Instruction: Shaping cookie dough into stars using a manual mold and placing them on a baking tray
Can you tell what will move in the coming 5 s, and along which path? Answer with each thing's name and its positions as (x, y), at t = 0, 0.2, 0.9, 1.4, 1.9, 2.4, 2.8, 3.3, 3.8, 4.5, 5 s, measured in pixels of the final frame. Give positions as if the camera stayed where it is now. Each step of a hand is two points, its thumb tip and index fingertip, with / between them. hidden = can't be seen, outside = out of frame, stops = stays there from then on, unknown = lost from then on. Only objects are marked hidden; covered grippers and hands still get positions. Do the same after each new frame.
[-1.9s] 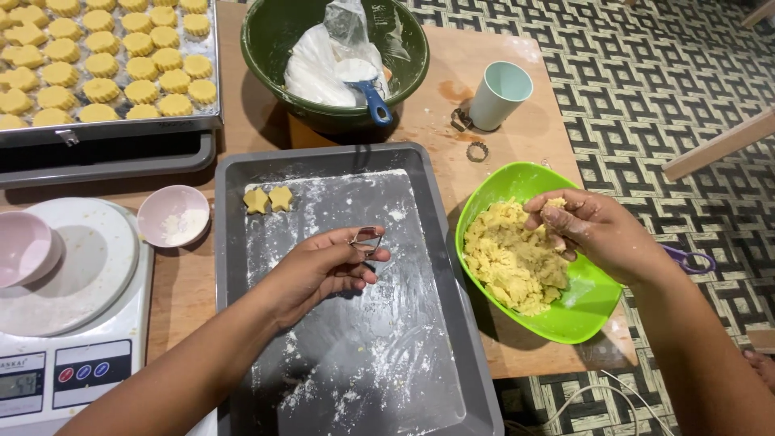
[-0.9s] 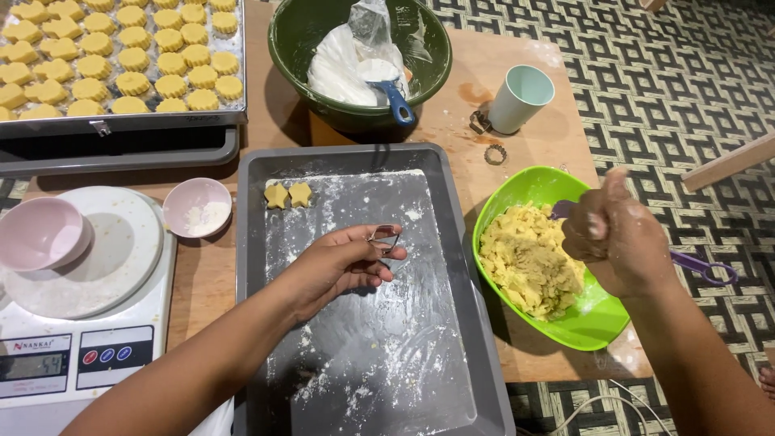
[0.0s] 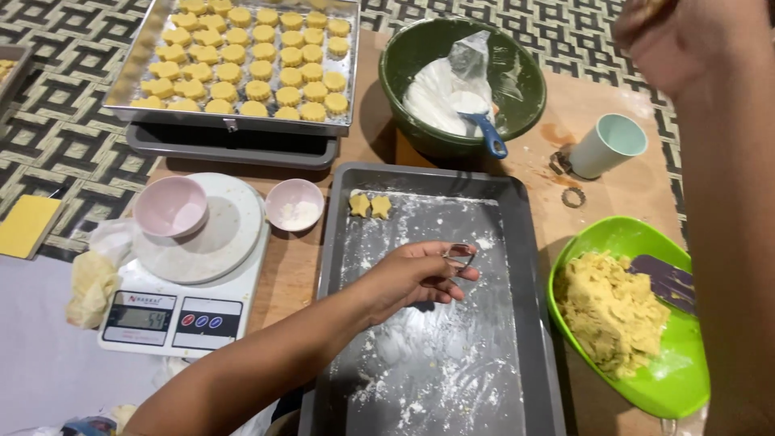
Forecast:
metal star cookie cutter: (461, 258) (465, 255) (452, 252) (444, 237) (435, 234) (431, 221) (429, 219) (427, 217) (426, 222) (450, 270) (450, 266)
small piece of yellow dough: (651, 7) (633, 24) (571, 79) (518, 183) (476, 265) (441, 332) (447, 326) (455, 318) (482, 276) (478, 271) (461, 273)
left hand: (452, 268)/(473, 252) (456, 272)/(479, 250) (456, 256)/(470, 240) (434, 249)/(458, 229) (431, 244)/(452, 228) (425, 235)/(445, 215) (423, 238)/(444, 215) (424, 235)/(438, 210) (421, 240)/(438, 213) (448, 283)/(462, 268) (448, 274)/(460, 263)

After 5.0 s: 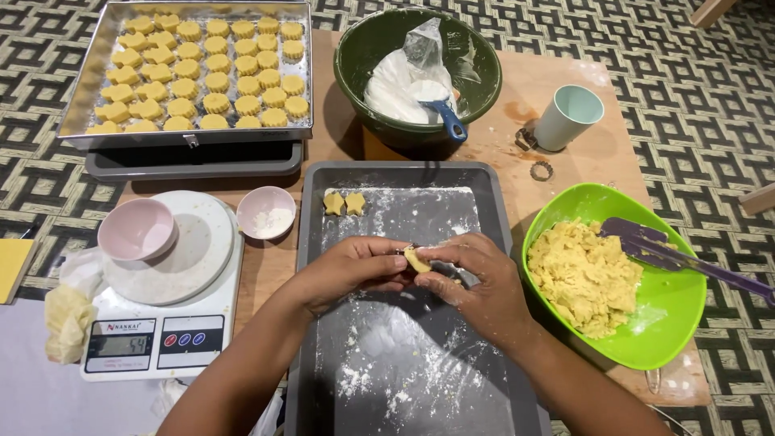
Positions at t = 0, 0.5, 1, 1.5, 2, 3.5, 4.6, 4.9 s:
metal star cookie cutter: (408, 256) (417, 261) (417, 265) (415, 269) (418, 286) (422, 291) (389, 243) (392, 245)
small piece of yellow dough: (417, 260) (415, 268) (422, 270) (420, 269) (423, 286) (421, 290) (390, 240) (393, 243)
left hand: (405, 263)/(420, 251) (410, 268)/(425, 247) (409, 274)/(412, 213) (408, 269)/(411, 216) (411, 285)/(417, 226) (427, 309)/(439, 279) (411, 260)/(403, 222) (413, 259)/(406, 220)
right hand: (418, 279)/(424, 252) (415, 278)/(421, 237) (413, 287)/(414, 244) (406, 311)/(415, 232) (418, 290)/(413, 244) (424, 292)/(423, 228) (438, 286)/(424, 278) (440, 297)/(421, 291)

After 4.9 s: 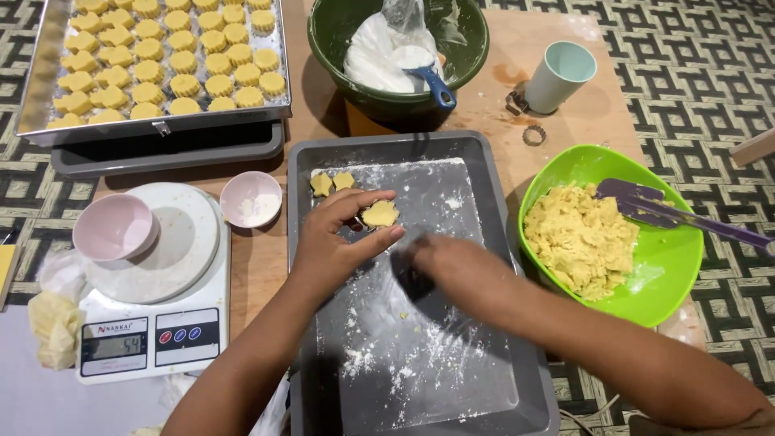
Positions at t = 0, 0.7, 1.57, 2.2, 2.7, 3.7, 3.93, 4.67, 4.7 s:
metal star cookie cutter: (379, 217) (390, 221) (407, 281) (406, 275) (408, 288) (418, 263) (405, 265) (406, 274) (407, 273)
small piece of yellow dough: (380, 214) (392, 219) (410, 278) (408, 273) (412, 292) (418, 259) (406, 263) (407, 274) (408, 273)
left hand: (402, 229)/(391, 190) (411, 235)/(407, 201) (410, 301)/(422, 264) (405, 294)/(397, 261) (405, 301)/(410, 272) (409, 275)/(404, 258) (402, 280)/(395, 260) (401, 291)/(396, 266) (400, 289)/(396, 265)
right hand: (434, 267)/(414, 262) (436, 338)/(402, 309) (467, 322)/(431, 306) (431, 352)/(411, 334) (439, 299)/(399, 283) (445, 263)/(438, 246) (429, 300)/(424, 287) (418, 272)/(408, 257) (421, 272)/(409, 256)

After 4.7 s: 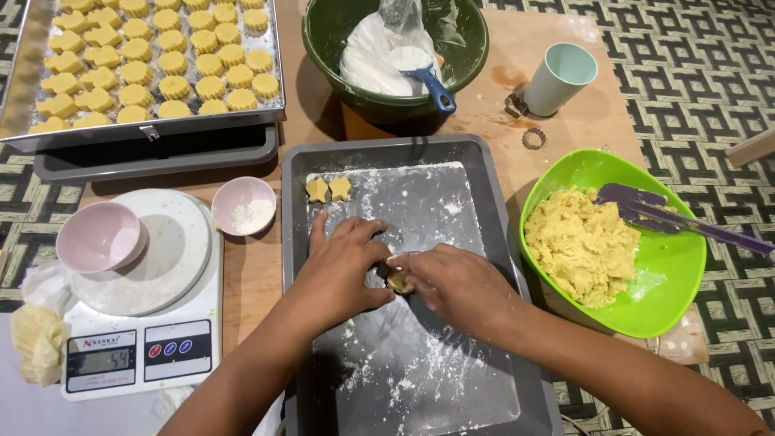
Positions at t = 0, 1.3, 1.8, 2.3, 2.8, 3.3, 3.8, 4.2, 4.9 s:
metal star cookie cutter: (398, 282) (397, 286) (393, 287) (414, 263) (418, 270) (417, 274) (450, 241) (440, 231) (439, 246)
small piece of yellow dough: (400, 282) (397, 284) (393, 286) (415, 261) (420, 267) (418, 275) (451, 238) (443, 230) (440, 247)
left hand: (392, 299)/(387, 274) (388, 300)/(380, 282) (390, 306)/(385, 282) (403, 278)/(404, 255) (404, 285)/(409, 262) (410, 287)/(416, 260) (463, 261)/(463, 224) (450, 264)/(443, 207) (451, 275)/(463, 229)
right hand: (413, 281)/(401, 264) (417, 280)/(419, 271) (406, 293)/(409, 282) (420, 256)/(407, 240) (415, 275)/(411, 219) (418, 265)/(417, 204) (472, 229)/(455, 187) (467, 225)/(450, 190) (445, 241)/(445, 189)

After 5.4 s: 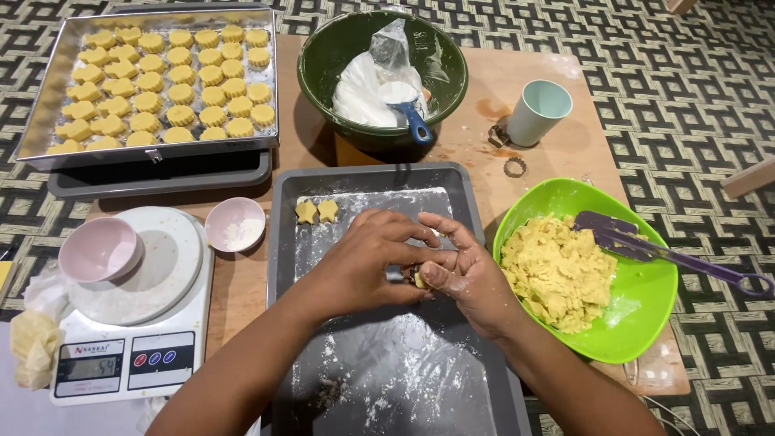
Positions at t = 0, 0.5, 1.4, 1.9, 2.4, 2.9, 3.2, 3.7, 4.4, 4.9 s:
metal star cookie cutter: (418, 276) (419, 272) (422, 274) (423, 276) (419, 275) (426, 267) (420, 272) (422, 260) (419, 256) (418, 264)
small piece of yellow dough: (419, 279) (421, 273) (423, 274) (428, 271) (423, 276) (427, 264) (422, 271) (424, 261) (419, 254) (418, 263)
left hand: (430, 300)/(440, 263) (433, 297)/(442, 258) (424, 290)/(444, 264) (423, 291)/(445, 262) (428, 294)/(441, 262) (423, 286)/(440, 253) (429, 292)/(440, 260) (433, 287)/(439, 242) (427, 270)/(430, 235) (429, 282)/(438, 242)
right hand: (425, 266)/(424, 220) (429, 264)/(429, 219) (440, 264)/(430, 221) (422, 274)/(425, 215) (429, 264)/(427, 216) (428, 277)/(427, 209) (447, 256)/(423, 211) (433, 265)/(429, 215) (424, 271)/(433, 222) (438, 252)/(436, 226)

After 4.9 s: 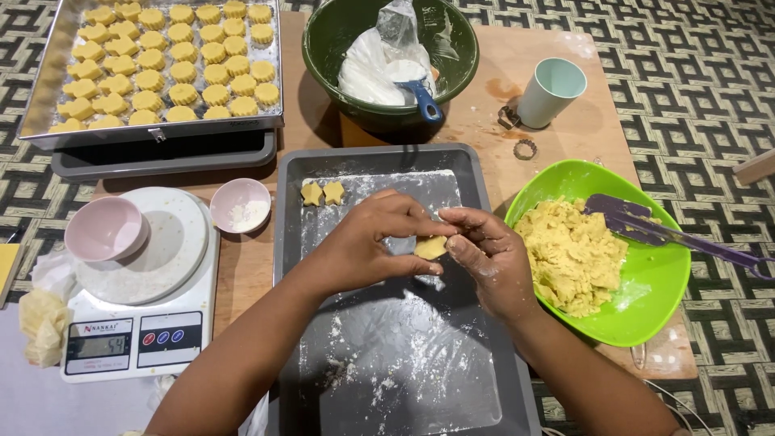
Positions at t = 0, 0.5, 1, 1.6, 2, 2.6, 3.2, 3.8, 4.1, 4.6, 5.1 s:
metal star cookie cutter: (430, 249) (425, 241) (423, 236) (418, 239) (417, 238) (421, 242) (418, 250) (417, 238) (416, 238) (432, 237) (433, 223)
small piece of yellow dough: (430, 248) (422, 240) (422, 240) (422, 239) (418, 236) (421, 241) (418, 249) (417, 237) (416, 236) (434, 234) (433, 220)
left hand: (441, 268)/(451, 227) (438, 269)/(448, 222) (428, 269)/(438, 224) (438, 263)/(437, 214) (440, 268)/(446, 218) (435, 268)/(440, 220) (439, 277)/(450, 235) (432, 268)/(441, 222) (433, 262)/(441, 212) (420, 222)/(441, 215) (422, 220)/(428, 185)
right hand: (449, 238)/(447, 211) (470, 252)/(486, 217) (569, 261)/(571, 230) (426, 238)/(426, 176) (428, 236)/(431, 180) (431, 237)/(431, 181) (423, 242)/(429, 183) (425, 232)/(430, 181) (427, 233)/(438, 178) (427, 249)/(456, 211) (439, 231)/(459, 174)

